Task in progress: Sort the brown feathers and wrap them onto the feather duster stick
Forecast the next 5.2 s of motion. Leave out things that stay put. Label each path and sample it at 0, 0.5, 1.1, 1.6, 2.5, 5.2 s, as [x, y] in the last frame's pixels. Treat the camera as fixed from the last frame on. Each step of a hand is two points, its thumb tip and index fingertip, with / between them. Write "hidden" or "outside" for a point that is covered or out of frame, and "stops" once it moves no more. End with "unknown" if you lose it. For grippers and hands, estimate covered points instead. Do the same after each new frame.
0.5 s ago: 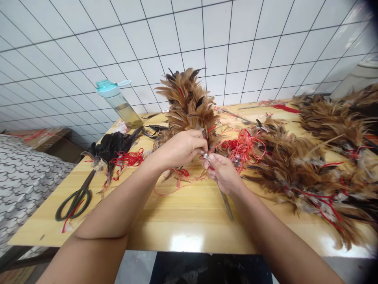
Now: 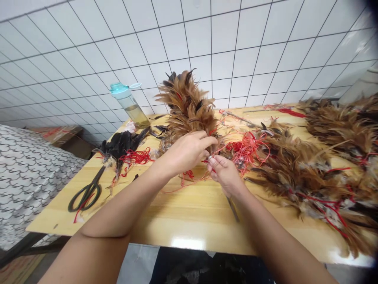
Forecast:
brown feather duster: [192, 118] [201, 112] [202, 113] [203, 102] [178, 117] [158, 98]
string of brown feathers: [168, 144] [170, 139] [174, 145] [175, 147] [166, 155] [158, 155]
left hand: [207, 149]/[214, 148] [193, 150]/[195, 148] [208, 160]/[211, 165] [216, 156]/[217, 157] [217, 148]/[219, 149] [203, 154]/[202, 159]
right hand: [206, 156]/[210, 168] [212, 153]/[215, 163] [213, 152]/[217, 162] [217, 153]/[219, 161] [216, 155]/[215, 149] [199, 161]/[199, 169]

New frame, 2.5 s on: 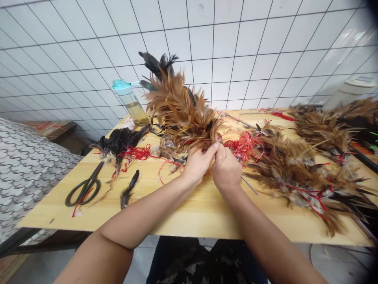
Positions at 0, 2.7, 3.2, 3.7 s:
brown feather duster: [183, 114] [169, 96] [189, 94] [164, 102]
left hand: [220, 143]/[221, 145] [208, 148]/[205, 153] [210, 148]/[206, 156] unknown
right hand: [217, 151]/[216, 146] [205, 153]/[202, 163] [204, 152]/[208, 160] [212, 149]/[209, 154]

